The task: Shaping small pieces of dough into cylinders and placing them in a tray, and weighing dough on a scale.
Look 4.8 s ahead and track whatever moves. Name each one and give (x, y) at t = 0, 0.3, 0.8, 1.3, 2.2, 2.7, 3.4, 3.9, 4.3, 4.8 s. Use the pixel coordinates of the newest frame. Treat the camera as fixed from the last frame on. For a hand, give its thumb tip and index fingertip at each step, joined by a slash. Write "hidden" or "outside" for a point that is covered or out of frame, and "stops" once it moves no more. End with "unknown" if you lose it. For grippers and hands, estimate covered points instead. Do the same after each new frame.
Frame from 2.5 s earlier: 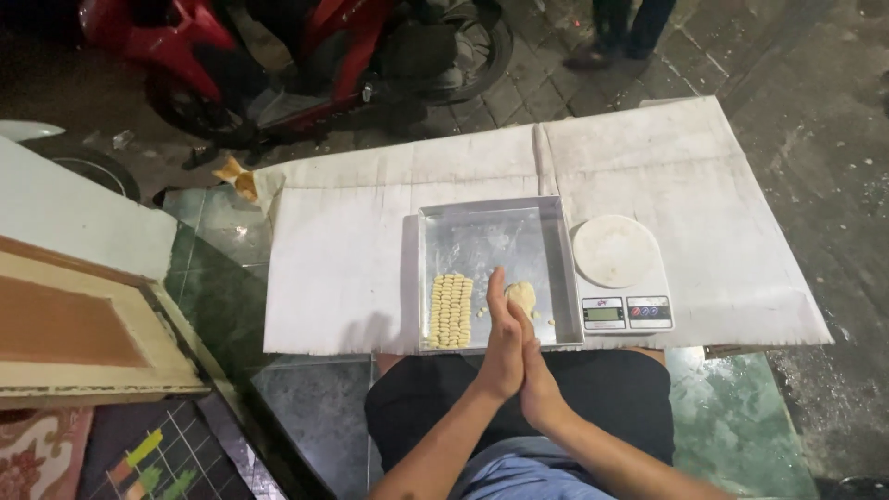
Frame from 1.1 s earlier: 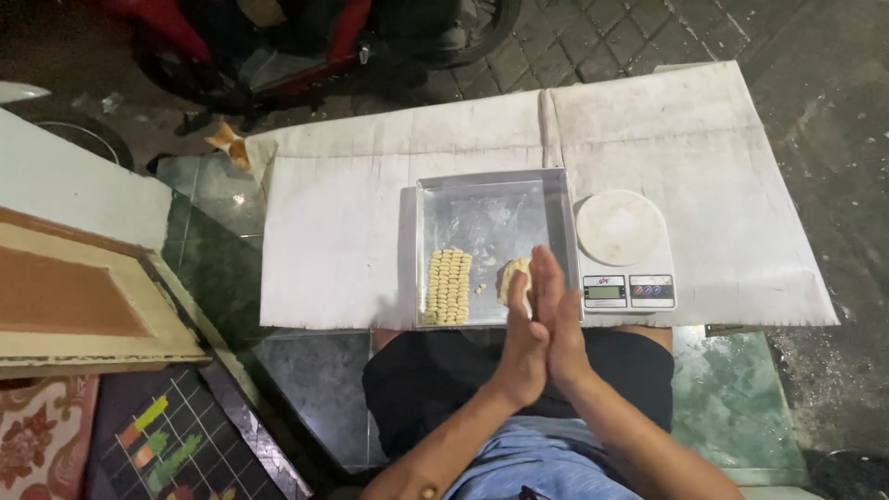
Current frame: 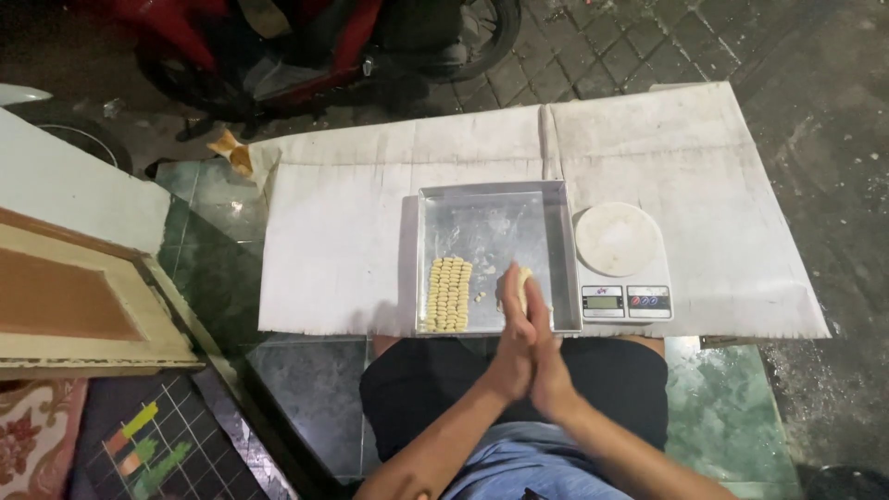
small dough piece: hidden hidden (503, 330) (508, 327) (519, 329) (525, 331) (535, 329) stops
left hand: (538, 324)/(518, 271) (507, 316)/(522, 267) (461, 286)/(520, 275) (477, 291)/(525, 282) (483, 288)/(528, 285) (496, 288)/(522, 286) (539, 335)/(532, 307) (537, 334)/(530, 305) (536, 341)/(531, 310) (534, 337)/(527, 318)
right hand: (564, 315)/(536, 270) (524, 333)/(520, 283) (513, 319)/(523, 272) (505, 334)/(512, 325) (514, 314)/(522, 267) (528, 345)/(525, 317) (536, 343)/(527, 319) (535, 342)/(527, 321) (535, 345)/(528, 324) (532, 345)/(533, 333)

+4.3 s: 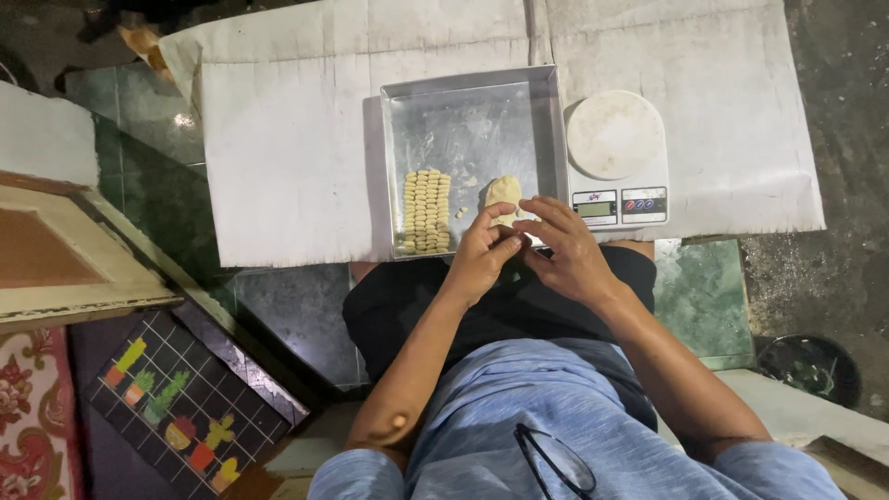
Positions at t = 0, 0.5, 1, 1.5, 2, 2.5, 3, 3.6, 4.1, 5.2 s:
small dough piece: (518, 233) (517, 235) (510, 238) (502, 240) (494, 243) hidden hidden (471, 235) (454, 183) hidden
left hand: (521, 242)/(515, 206) (518, 237)/(512, 215) (496, 223)/(504, 201) (460, 215)/(510, 200) (463, 201)/(502, 197) (505, 232)/(503, 214) (449, 218)/(490, 198) (436, 224)/(470, 200) (385, 255)/(411, 228) (515, 238)/(504, 223)
right hand: (520, 248)/(512, 226) (517, 247)/(518, 235) (520, 207)/(521, 180) (510, 189)/(517, 140) (499, 256)/(493, 235) (504, 240)/(509, 206) (496, 193)/(502, 153) (483, 237)/(475, 234) (463, 183)/(461, 180) (512, 245)/(518, 232)

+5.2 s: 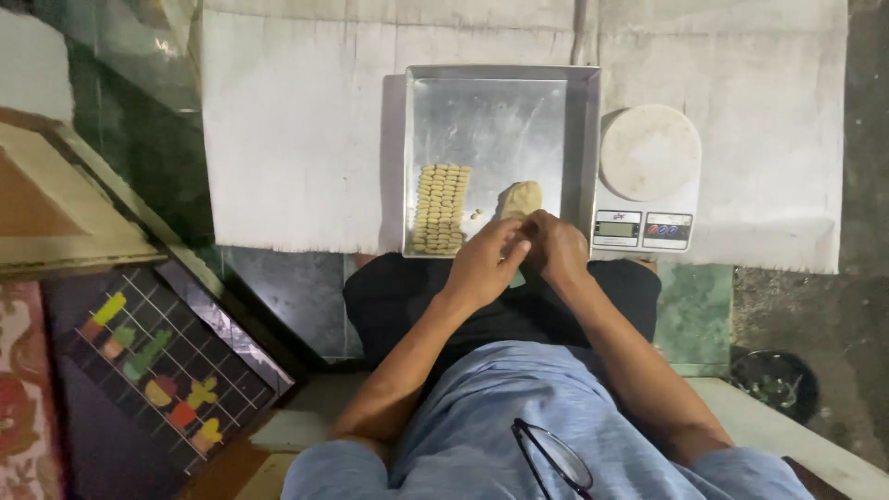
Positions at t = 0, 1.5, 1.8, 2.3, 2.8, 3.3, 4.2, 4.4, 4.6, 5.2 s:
small dough piece: hidden (529, 234) (541, 237) (604, 211) (644, 165) (647, 169) (536, 218) (534, 214) stops
small dough scrap: hidden hidden (526, 236) (518, 233) (512, 227) (509, 229) hidden hidden hidden hidden
left hand: (530, 243)/(519, 223) (537, 243)/(537, 226) (531, 244)/(533, 219) (524, 234)/(527, 221) (519, 231)/(521, 217) (515, 233)/(517, 220) (530, 224)/(539, 212) (525, 224)/(527, 203) (527, 224)/(531, 205) (526, 222)/(534, 211)
right hand: (521, 242)/(528, 229) (532, 253)/(534, 235) (542, 246)/(541, 233) (618, 200)/(610, 200) (643, 170)/(656, 156) (668, 173)/(674, 164) (540, 235)/(542, 224) (541, 231)/(545, 221) (539, 231)/(538, 226) (537, 227)/(542, 218)

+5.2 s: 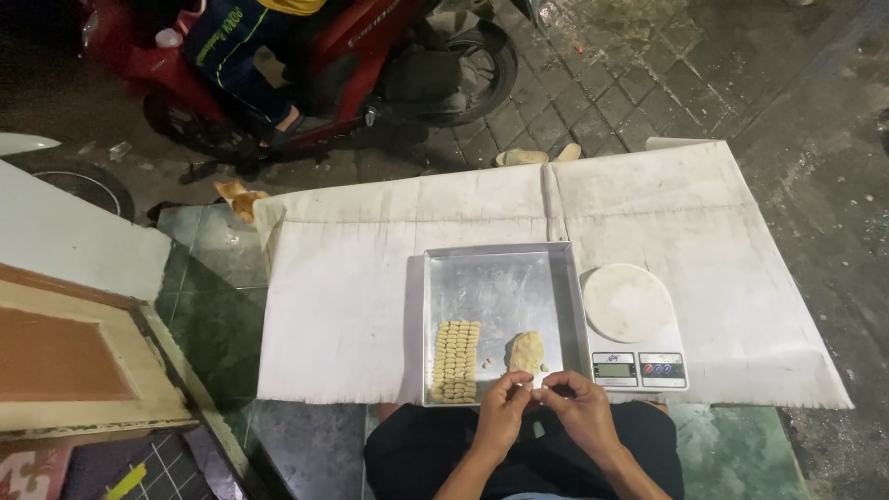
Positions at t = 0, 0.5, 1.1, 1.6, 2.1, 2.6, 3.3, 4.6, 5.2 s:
left hand: (528, 390)/(533, 381) (529, 391)/(528, 371) (534, 394)/(536, 372) (518, 376)/(530, 336) (548, 399)/(553, 334) (532, 370)/(519, 311) (548, 391)/(539, 323) (567, 417)/(546, 346) (571, 413)/(554, 341)
right hand: (539, 396)/(543, 388) (532, 410)/(523, 383) (556, 359)/(546, 343) (509, 375)/(533, 311) (567, 333)/(556, 298) (544, 383)/(513, 363) (543, 375)/(534, 337) (586, 379)/(529, 360) (578, 366)/(533, 344)

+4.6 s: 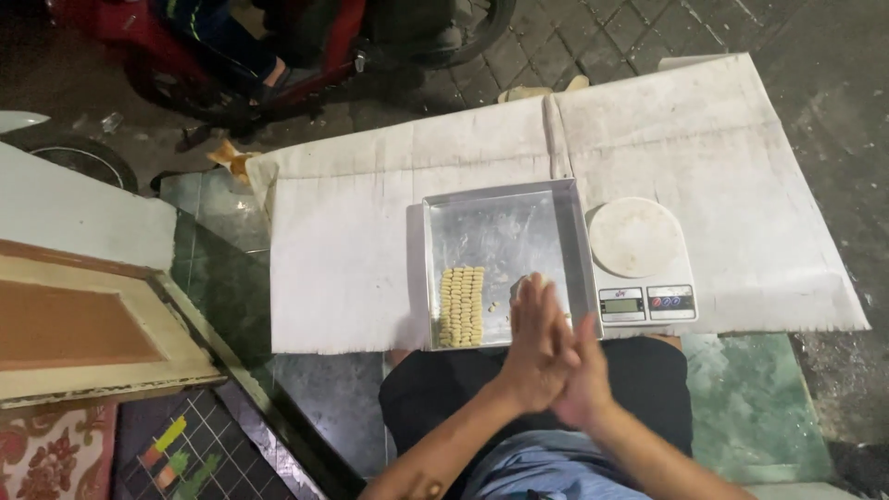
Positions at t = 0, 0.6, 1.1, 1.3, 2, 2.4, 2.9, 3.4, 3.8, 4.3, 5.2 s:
left hand: (571, 357)/(549, 287) (574, 353)/(556, 281) (571, 341)/(544, 283) (581, 368)/(555, 289) (558, 370)/(540, 296) (555, 366)/(537, 297) (564, 374)/(554, 295) (544, 350)/(530, 279) (521, 339)/(514, 278) (515, 342)/(516, 288) (480, 325)/(532, 302)
right hand: (593, 318)/(535, 302) (585, 305)/(539, 286) (567, 334)/(521, 322) (584, 308)/(544, 274) (573, 315)/(533, 291) (581, 304)/(542, 275) (582, 304)/(551, 275) (542, 339)/(531, 296) (577, 286)/(554, 256) (507, 355)/(554, 279) (524, 308)/(547, 265)

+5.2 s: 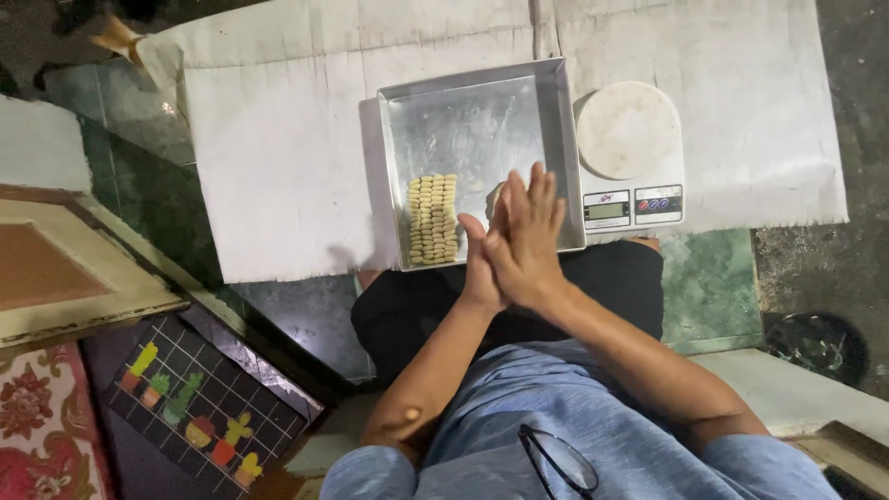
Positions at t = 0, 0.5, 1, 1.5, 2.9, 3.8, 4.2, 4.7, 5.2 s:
small dough piece: hidden hidden (528, 223) (528, 239) (515, 259) hidden hidden (458, 253) (458, 253)
left hand: (459, 214)/(521, 184) (456, 196)/(511, 188) (521, 223)/(527, 222) (528, 236)/(532, 230) (513, 271)/(514, 235) (422, 238)/(416, 220) (422, 243)/(415, 226) (426, 244)/(420, 229) (438, 246)/(433, 229)
right hand: (509, 189)/(541, 135) (509, 257)/(502, 230) (526, 230)/(531, 220) (523, 249)/(523, 230) (525, 271)/(518, 262) (491, 250)/(488, 244) (473, 253)/(476, 249) (498, 210)/(491, 207) (504, 222)/(502, 216)

